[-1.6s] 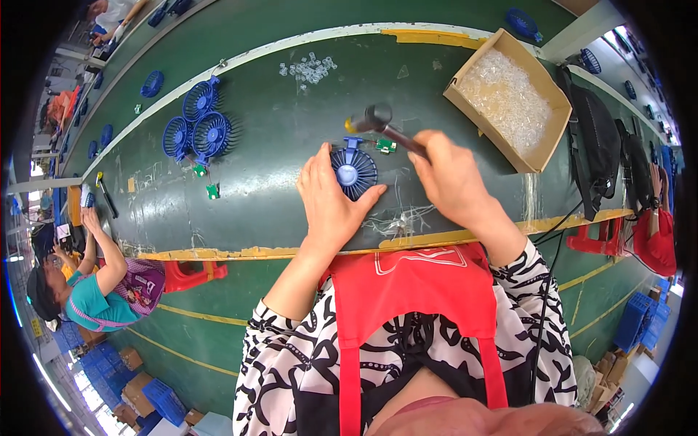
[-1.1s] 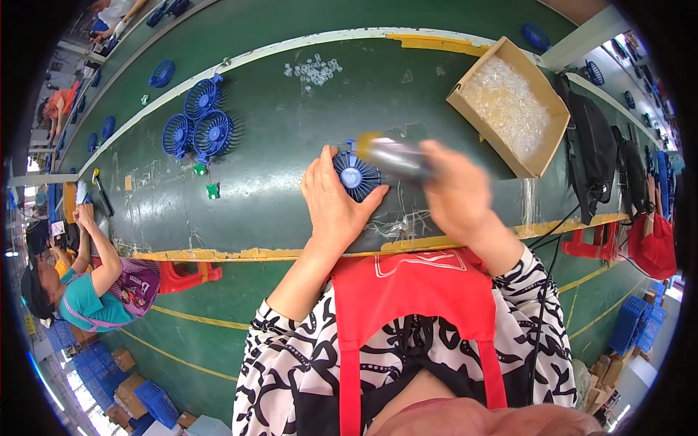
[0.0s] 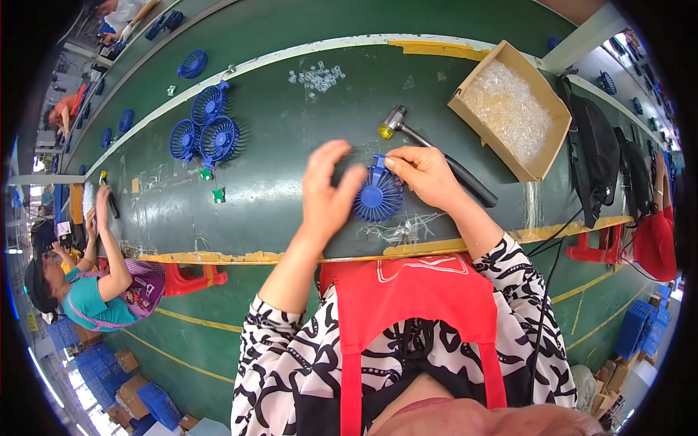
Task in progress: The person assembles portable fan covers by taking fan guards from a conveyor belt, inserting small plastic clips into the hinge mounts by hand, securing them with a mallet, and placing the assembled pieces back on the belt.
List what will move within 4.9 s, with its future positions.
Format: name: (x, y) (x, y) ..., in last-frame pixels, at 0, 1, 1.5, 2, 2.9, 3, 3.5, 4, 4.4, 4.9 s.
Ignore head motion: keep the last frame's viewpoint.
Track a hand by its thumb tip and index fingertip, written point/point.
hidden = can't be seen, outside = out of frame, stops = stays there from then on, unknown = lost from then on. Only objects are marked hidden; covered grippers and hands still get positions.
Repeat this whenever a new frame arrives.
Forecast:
blue fan guard: (376, 194) (378, 201) (382, 217) (390, 214) (390, 205) (394, 205) (394, 201) (403, 203) stops
left hand: (358, 171)/(344, 147) (342, 161)/(344, 150) (359, 177)/(359, 165) (364, 181)/(365, 169) (362, 173)/(364, 161) (366, 174)/(367, 163) (362, 168)/(366, 158) (364, 163)/(371, 159) (366, 170)/(370, 161) (370, 169)/(376, 161)

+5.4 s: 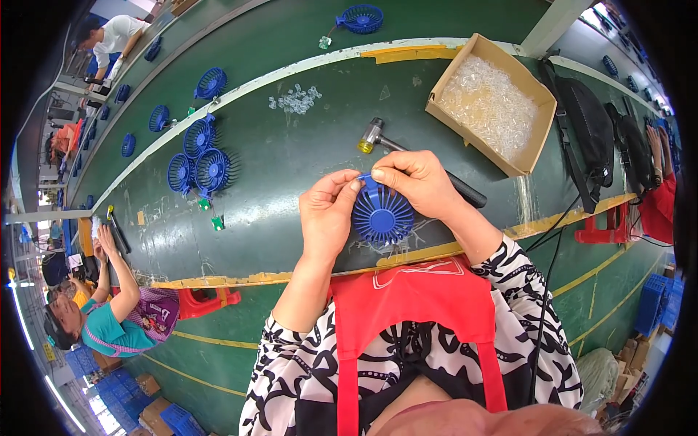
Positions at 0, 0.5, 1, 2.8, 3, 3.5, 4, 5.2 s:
blue fan guard: (382, 215) (385, 212) (384, 208) (524, 28) stops
blue fan guard: (362, 19) (362, 19) (362, 19) (466, 8) (457, 2) outside (267, 43) (287, 155)
left hand: (357, 183)/(359, 172) (358, 186)/(360, 174) (364, 180)/(369, 170) (450, 29)/(450, 12) (456, 23)/(449, 17) (295, 20)/(299, 19) (271, 52)/(257, 62) (278, 190)/(265, 176)
right hand: (375, 176)/(372, 179) (377, 175)/(373, 178) (374, 178)/(374, 175) (349, 196)/(355, 195) (354, 190)/(351, 184) (362, 175)/(356, 166) (366, 170)/(360, 161) (349, 163)/(351, 160)

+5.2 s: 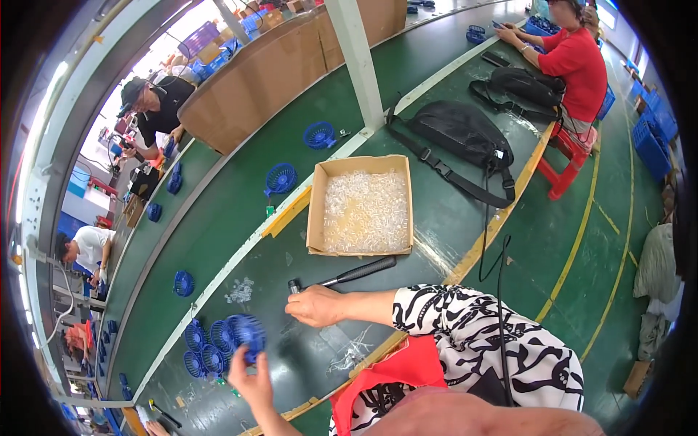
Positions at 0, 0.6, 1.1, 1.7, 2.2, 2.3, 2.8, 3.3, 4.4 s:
blue fan guard: (248, 336) (292, 330) (290, 329) (286, 325) (291, 329) (294, 328) (306, 318) (307, 311) (310, 316)
left hand: (260, 355)/(248, 349) (301, 354)/(293, 342) (309, 338)/(304, 334) (313, 338)/(291, 326) (317, 352)/(309, 344) (317, 352)/(310, 344) (329, 346)/(297, 337) (308, 346)/(297, 336) (309, 340)/(307, 343)
right hand: (296, 317)/(297, 313) (319, 300)/(315, 298) (321, 334)/(321, 322) (319, 336)/(318, 337) (335, 347)/(329, 347) (336, 347)/(331, 347) (327, 337)/(319, 329) (310, 340)/(312, 332) (311, 323)/(310, 317)

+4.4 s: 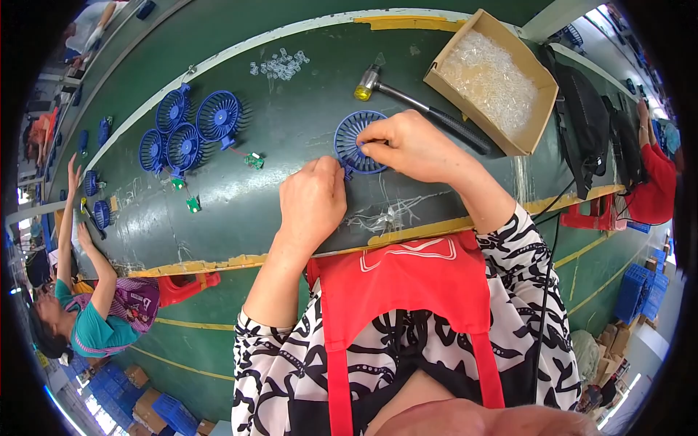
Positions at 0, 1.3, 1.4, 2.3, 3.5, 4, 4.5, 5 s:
blue fan guard: (363, 142) (360, 141) (358, 143) (357, 140) (365, 141) (371, 144) (379, 144) (371, 136)
left hand: (340, 172)/(334, 173) (342, 177)/(348, 163) (342, 177)/(349, 163) (337, 173)/(335, 169) (333, 176)/(341, 170) (336, 182)/(343, 173) (342, 187)/(349, 175) (355, 191)/(359, 181)
right hand: (366, 150)/(362, 143) (366, 151)/(361, 141) (362, 151)/(358, 141) (353, 158)/(357, 156) (360, 175)/(361, 156) (374, 186)/(374, 176) (375, 196)/(370, 181) (373, 200)/(371, 185)

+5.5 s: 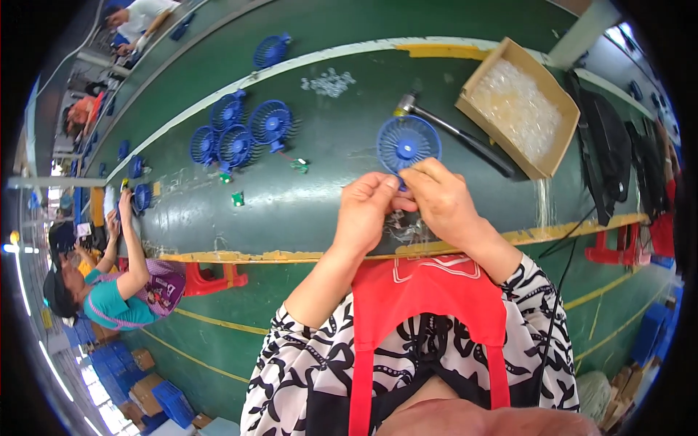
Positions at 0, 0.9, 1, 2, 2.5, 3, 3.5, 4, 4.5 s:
mallet with yellow tip and black handle: (454, 132) (454, 132) (454, 132) (453, 129) (432, 167) (431, 171) (452, 144) stops
blue fan guard: (408, 146) (393, 199) (394, 202) (377, 183) (379, 178) (383, 178) (381, 183) (396, 195) (392, 197)
left hand: (391, 179)/(401, 185) (390, 189)/(391, 180) (389, 189)/(390, 181) (389, 142)/(377, 146) (403, 189)/(351, 145) (406, 188)/(358, 146) (403, 199)/(356, 152) (340, 130)/(337, 124) (317, 95)/(309, 94)
right hand: (411, 191)/(404, 174) (408, 195)/(405, 190) (408, 196)/(406, 191) (441, 137)/(445, 127) (429, 174)/(425, 154) (432, 177)/(429, 157) (402, 158)/(399, 152) (409, 164)/(408, 165) (409, 166)/(409, 166)

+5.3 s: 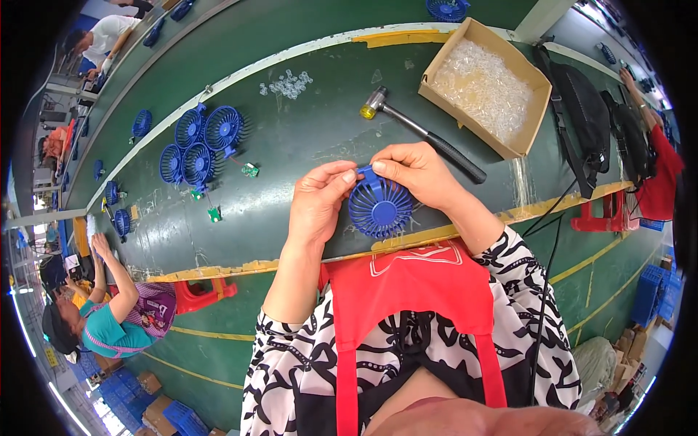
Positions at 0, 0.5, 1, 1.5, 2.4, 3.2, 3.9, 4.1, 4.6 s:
blue fan guard: (381, 207) (374, 205) (328, 177) (436, 20) (436, 20) (436, 20) (436, 20) (436, 20) hidden
blue fan guard: (141, 124) (141, 124) (141, 124) (141, 124) (178, 61) (384, 169) (359, 164) (357, 163) (352, 157)
left hand: (349, 176)/(351, 163) (356, 175)/(358, 165) (326, 144)/(332, 147) (277, 42)/(267, 27) (178, 81)/(173, 80) (348, 163)/(344, 145) (375, 186)/(365, 161) (373, 184)/(361, 159) (365, 183)/(351, 155)
right hand: (375, 166)/(367, 171) (369, 168)/(368, 171) (358, 150)/(357, 146) (366, 141)/(363, 134) (347, 143)/(346, 139) (365, 114)/(359, 113) (390, 185)/(394, 177) (383, 182)/(385, 179) (380, 181)/(379, 184)

